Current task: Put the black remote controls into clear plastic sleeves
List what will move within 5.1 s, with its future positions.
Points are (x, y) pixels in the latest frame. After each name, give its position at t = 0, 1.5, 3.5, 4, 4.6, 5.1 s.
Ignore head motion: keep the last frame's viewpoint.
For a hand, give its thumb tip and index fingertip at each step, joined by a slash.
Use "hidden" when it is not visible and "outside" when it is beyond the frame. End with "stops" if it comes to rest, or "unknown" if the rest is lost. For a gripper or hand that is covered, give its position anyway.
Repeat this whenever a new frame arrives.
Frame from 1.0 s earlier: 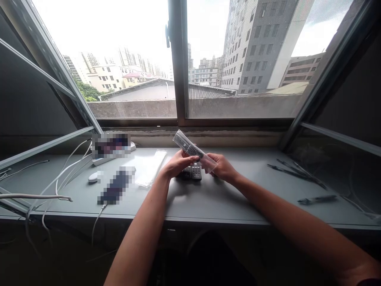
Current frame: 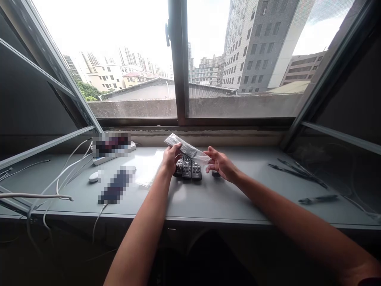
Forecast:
black remote in clear sleeve: (187, 149) (195, 151) (206, 158) stops
clear plastic sleeve: hidden hidden (150, 169) (150, 169) (159, 144) (179, 146)
left hand: (181, 143)/(179, 145) (197, 154)/(200, 152) unknown
right hand: (207, 149)/(202, 156) (207, 153)/(203, 150) (165, 171)/(163, 164) (146, 178)/(151, 181) (160, 144)/(160, 148) (196, 144)/(190, 141)

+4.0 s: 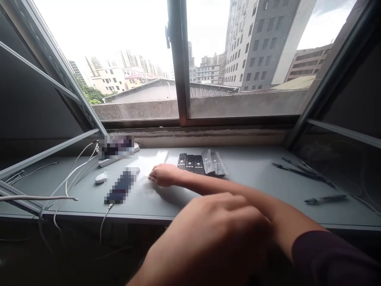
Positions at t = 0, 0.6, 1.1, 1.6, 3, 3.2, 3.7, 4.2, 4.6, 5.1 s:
clear plastic sleeve: (154, 171) (162, 145) (181, 147) (184, 150) (181, 148) stops
left hand: (266, 239)/(273, 241) (187, 158)/(183, 168) (180, 138)/(183, 137) (182, 147)/(182, 138) (182, 144)/(182, 146) (182, 144)/(182, 146) (186, 146)/(185, 146) (184, 144)/(182, 147) stops
right hand: (149, 179)/(154, 182) (162, 146)/(162, 149) (198, 145)/(192, 142) (194, 156)/(194, 155) (196, 159)/(188, 153) (197, 158)/(191, 149) (194, 160)/(189, 151) (197, 158)/(191, 150) (196, 159)/(189, 148) (193, 161)/(189, 155)

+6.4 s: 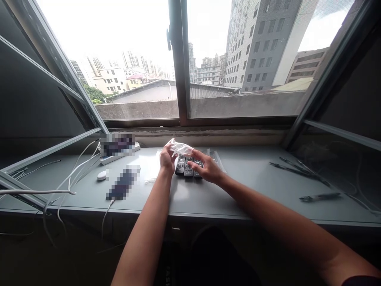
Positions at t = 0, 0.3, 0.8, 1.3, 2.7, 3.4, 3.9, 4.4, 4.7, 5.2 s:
black remote control: (198, 167) (198, 167) (198, 167) (198, 167) (198, 167) (199, 153) (197, 150) (203, 153) stops
clear plastic sleeve: (181, 148) (180, 148) (180, 148) (167, 149) (168, 146) (166, 145) (165, 146) (167, 146) stops
left hand: (171, 144)/(173, 141) (170, 144)/(171, 142) (172, 142)/(175, 140) (156, 145)/(162, 142) (169, 141)/(169, 142) (161, 140)/(164, 141) (162, 140)/(163, 142) (164, 141)/(166, 142) stops
right hand: (188, 163)/(185, 150) (187, 166)/(183, 152) (186, 168)/(182, 150) (187, 167)/(181, 158) (191, 157)/(188, 152) (196, 158)/(191, 150) (203, 145)/(204, 147) (204, 147)/(198, 147) stops

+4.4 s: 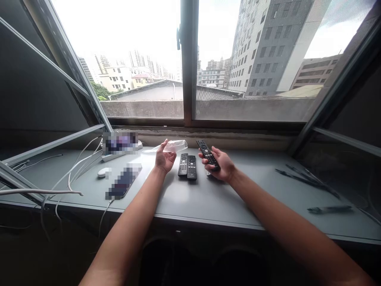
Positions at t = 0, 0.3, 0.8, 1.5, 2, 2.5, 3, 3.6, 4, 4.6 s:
black remote control: (208, 155) (208, 153) (209, 153) (201, 151) (198, 163) (197, 158) (188, 148) (185, 147) (189, 147) (185, 152)
clear plastic sleeve: (171, 146) (172, 147) (172, 147) (171, 146) (168, 147) (180, 141) (178, 141) (179, 142) (186, 143) (183, 149)
left hand: (168, 140)/(169, 142) (169, 140)/(171, 142) (169, 140)/(171, 142) (166, 140)/(169, 141) (169, 144)/(170, 139) (188, 149)/(187, 144) (189, 149)/(187, 146) (183, 145)/(181, 144) (193, 155)/(194, 150) (183, 145)/(185, 143)
right hand: (209, 150)/(203, 149) (209, 147)/(204, 148) (209, 149)/(202, 150) (198, 157)/(198, 154) (197, 160)/(197, 165) (195, 160)/(193, 155) (198, 155)/(199, 155) (195, 159)/(196, 151) (195, 163)/(197, 150) (193, 167)/(193, 156)

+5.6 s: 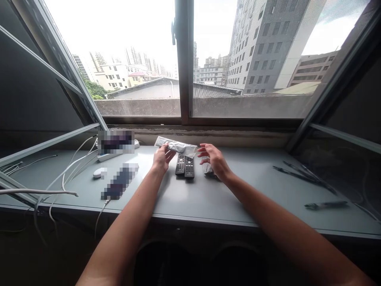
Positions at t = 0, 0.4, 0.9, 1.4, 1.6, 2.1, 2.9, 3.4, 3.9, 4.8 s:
black remote control: (177, 147) (183, 147) (185, 152) (189, 156) (190, 155) (199, 162) stops
clear plastic sleeve: (176, 146) (182, 146) (184, 151) (189, 154) (190, 154) (199, 162) stops
clear plastic sleeve: (150, 163) (150, 163) (150, 163) (150, 163) (150, 163) (150, 163) (176, 144) (175, 147) (178, 149) (183, 147)
left hand: (169, 142)/(168, 144) (181, 143)/(181, 143) (178, 141)/(178, 143) (189, 149)/(189, 151) (190, 150)/(190, 152) (177, 147)/(178, 151) (176, 149)/(172, 138) (173, 142)/(170, 134) (177, 145)/(175, 138) (179, 145)/(180, 142)
right hand: (203, 146)/(199, 146) (190, 160)/(192, 168) (188, 165)/(188, 171) (192, 165)/(190, 167) (195, 163)/(192, 153) (202, 163)/(195, 160) (194, 163)/(190, 163) (191, 166)/(184, 164) (188, 167)/(187, 167) (200, 154)/(193, 149)

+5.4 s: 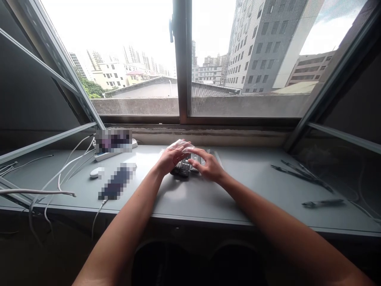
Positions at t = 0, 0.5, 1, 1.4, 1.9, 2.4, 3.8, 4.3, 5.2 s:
clear plastic sleeve: (181, 145) (184, 147) (177, 144) (170, 144) (169, 147) (170, 144) (169, 146) stops
black remote control: (185, 167) (185, 167) (185, 167) (185, 167) (185, 167) (185, 167) (185, 162) (192, 157) (196, 153)
left hand: (184, 147)/(185, 141) (179, 141)/(184, 140) (173, 141)/(179, 139) (164, 141)/(168, 138) (153, 143)/(162, 139) (151, 139)/(161, 138) (162, 140)/(161, 142) stops
right hand: (190, 161)/(186, 151) (189, 162)/(184, 152) (188, 163)/(184, 148) (187, 165)/(183, 151) (186, 167)/(181, 154) (191, 158)/(186, 146) (181, 174)/(178, 167) (194, 152)/(192, 155) (200, 150)/(192, 152)

